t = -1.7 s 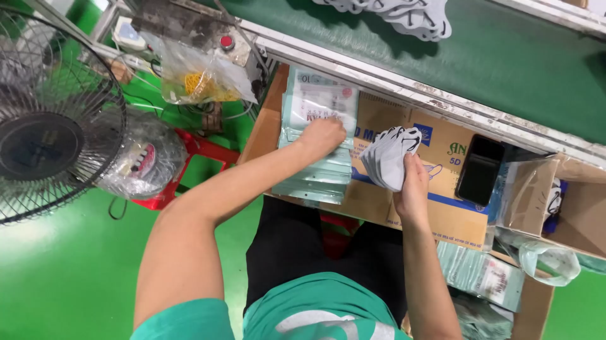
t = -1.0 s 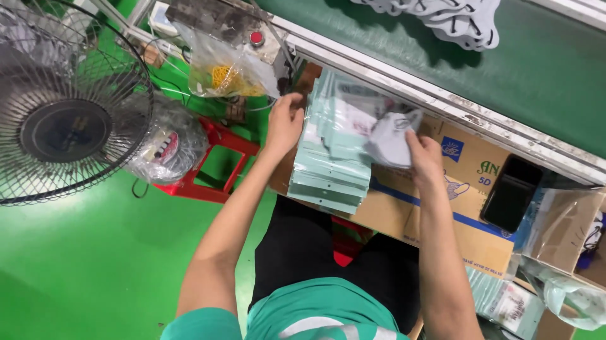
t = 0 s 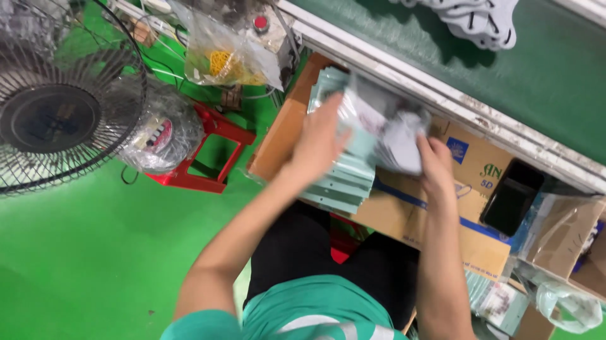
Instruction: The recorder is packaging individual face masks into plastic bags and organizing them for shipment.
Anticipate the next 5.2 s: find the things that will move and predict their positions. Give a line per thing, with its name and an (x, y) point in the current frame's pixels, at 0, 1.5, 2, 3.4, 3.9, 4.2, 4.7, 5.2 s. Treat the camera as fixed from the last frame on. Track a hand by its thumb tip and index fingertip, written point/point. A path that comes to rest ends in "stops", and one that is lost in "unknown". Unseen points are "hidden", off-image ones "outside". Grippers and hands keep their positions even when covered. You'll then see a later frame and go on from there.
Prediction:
stack of grey face masks: (401, 142) (459, 231) (450, 221) (455, 186) (468, 239) (478, 280) (481, 262) outside
mint-green printed plastic bag: (365, 118) (437, 165) (450, 172) (452, 172) (492, 257) (478, 271) (483, 255) outside
stack of mint-green plastic bags: (363, 123) (440, 165) stops
left hand: (349, 132)/(338, 95) (416, 207)/(432, 197) (448, 213)/(463, 205) (443, 221)/(439, 207) (495, 270)/(525, 256) (463, 232)/(469, 230) (478, 245)/(481, 240) (521, 122)/(579, 68)
right hand: (421, 135)/(412, 138) (489, 236)/(482, 225) (473, 224)/(476, 213) (456, 223)/(454, 219) (480, 271)/(491, 260) (521, 259)/(521, 261) (491, 255)/(496, 257) outside

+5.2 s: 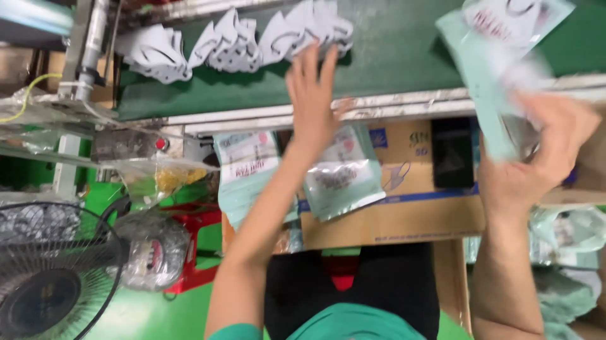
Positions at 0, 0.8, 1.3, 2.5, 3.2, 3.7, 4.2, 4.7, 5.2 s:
stack of grey face masks: (521, 83) (477, 50) (477, 50) hidden hidden hidden hidden hidden hidden
mint-green printed plastic bag: (500, 87) (470, 59) (470, 59) hidden hidden hidden hidden hidden hidden
stack of grey face masks: (308, 31) (407, 199) (398, 216) (401, 200) (380, 207) (351, 189) (362, 211) (375, 229) (379, 225)
mint-green printed plastic bag: (343, 175) (343, 175) (343, 175) (325, 165) (353, 171) (317, 169) (360, 210) (377, 221) (382, 216)
left hand: (351, 101)/(336, 50) (390, 228)/(364, 161) (403, 244)/(387, 178) (340, 202)/(342, 195) (370, 220)/(363, 215) (338, 196)/(335, 191) (347, 214)/(346, 191) (337, 207)/(338, 201) (356, 213)/(355, 208)
right hand: (490, 121)/(508, 116) (414, 202)/(423, 177) (391, 241)/(428, 179) (420, 196)/(419, 183) (394, 207)/(401, 196) (378, 212)/(370, 201) (393, 222)/(395, 210) (421, 208)/(427, 198) (402, 206)/(403, 206)

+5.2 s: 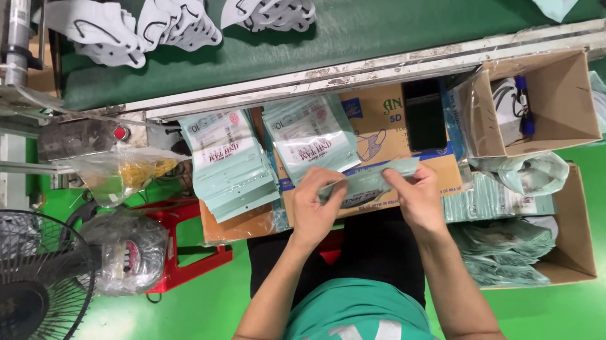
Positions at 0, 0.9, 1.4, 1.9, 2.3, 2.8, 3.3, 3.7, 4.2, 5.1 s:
stack of grey face masks: (367, 192) outside outside hidden hidden hidden hidden hidden hidden hidden
mint-green printed plastic bag: (369, 182) outside outside hidden hidden hidden hidden hidden hidden hidden
stack of grey face masks: (270, 14) (325, 36) (419, 152) (413, 153) (386, 173) (374, 174) (344, 184) (345, 196) (337, 187) hidden
single grey face mask: hidden (258, 9) outside (408, 132) hidden hidden hidden hidden hidden hidden
mint-green printed plastic bag: (312, 139) (312, 139) (312, 139) (312, 139) (312, 139) (312, 139) (302, 145) (300, 162) (310, 158) (370, 203)
left hand: (344, 183)/(342, 178) (334, 56)/(341, 47) (346, 2)/outside (390, 179)/(387, 121) (387, 207)/(363, 151) (369, 191)/(354, 159) (329, 173)/(329, 167) (323, 178)/(323, 166) (339, 187)/(326, 167) (348, 207)/(351, 195)
right hand: (387, 172)/(388, 171) (410, 100)/(423, 68) (422, 160)/(437, 140) (409, 168)/(431, 137) (379, 199)/(422, 141) (397, 178)/(395, 167) (364, 171)/(361, 163) (354, 186)/(360, 179) (359, 172)/(372, 154) (368, 213)/(370, 199)

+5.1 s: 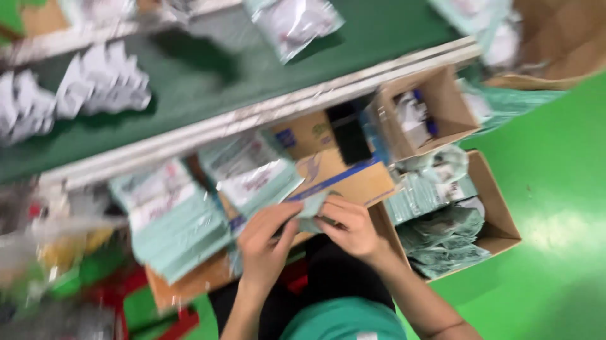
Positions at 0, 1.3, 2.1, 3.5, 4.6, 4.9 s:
stack of mint-green plastic bags: (249, 170) (243, 172) (235, 162) (196, 194) stops
mint-green printed plastic bag: (311, 210) (377, 48) (394, 21) stops
stack of grey face masks: hidden (111, 59) (111, 59) (139, 59) (289, 196) (288, 200)
mint-green printed plastic bag: (251, 173) (245, 174) (237, 163) (227, 185) stops
left hand: (296, 221)/(294, 208) (265, 215)/(229, 202) (247, 188)/(214, 183) (179, 68)/(180, 55) (335, 205)/(293, 158) (326, 201)/(292, 159)
right hand: (317, 221)/(314, 207) (364, 85)/(378, 63) (266, 168)/(272, 145) (297, 161)/(292, 153) (321, 196)/(345, 138) (315, 213)/(338, 150)

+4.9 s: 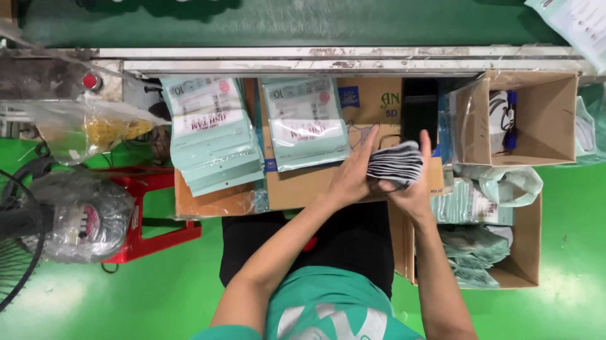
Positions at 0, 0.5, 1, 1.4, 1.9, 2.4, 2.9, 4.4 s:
stack of grey face masks: (395, 164) (396, 161) (334, 177) (343, 171) (327, 159) (354, 179) (373, 212) outside
mint-green printed plastic bag: (305, 126) (307, 121) (298, 129) (337, 121) (300, 115) (345, 168) (359, 189) outside
left hand: (386, 183)/(373, 126) (311, 158)/(318, 146) (320, 160)/(326, 148) (348, 167)/(342, 160) (324, 151)/(320, 144) (347, 183)/(349, 163) (327, 165)/(328, 162) (338, 16)/outside
right hand: (374, 189)/(428, 137) (418, 155)/(413, 149) (353, 161)/(353, 154) (366, 159)/(371, 157) (357, 168)/(353, 162) (370, 176)/(377, 162) (399, 162)/(398, 157) (536, 18)/(549, 17)

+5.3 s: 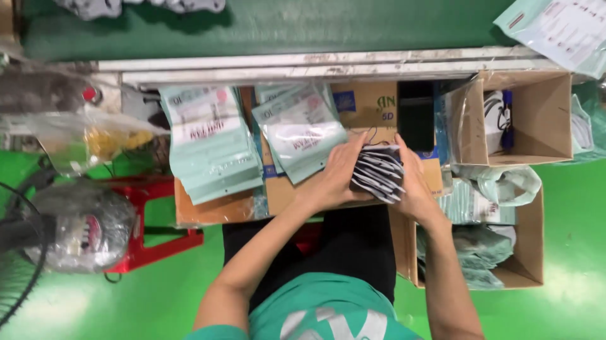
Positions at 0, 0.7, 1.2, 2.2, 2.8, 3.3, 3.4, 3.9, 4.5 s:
stack of grey face masks: (379, 172) (398, 156) (344, 168) (374, 169) (343, 149) (340, 161) (354, 183) (360, 216) (353, 201)
mint-green printed plastic bag: (300, 132) (298, 128) (302, 139) (349, 141) (320, 125) (348, 161) (363, 184) (361, 203) (356, 189)
left hand: (377, 201)/(363, 132) (314, 171)/(317, 158) (316, 175)/(323, 158) (350, 181)/(352, 181) (341, 167)/(331, 153) (363, 223)/(364, 213) (343, 198)/(340, 171) (331, 188)/(331, 181) (347, 189)/(344, 188)
right hand: (375, 193)/(399, 140) (409, 157)/(409, 144) (354, 160)/(356, 146) (382, 154)/(428, 136) (369, 169)/(366, 158) (369, 179)/(368, 167) (364, 193)/(364, 174) (405, 175)/(405, 172) (366, 188)/(366, 174)

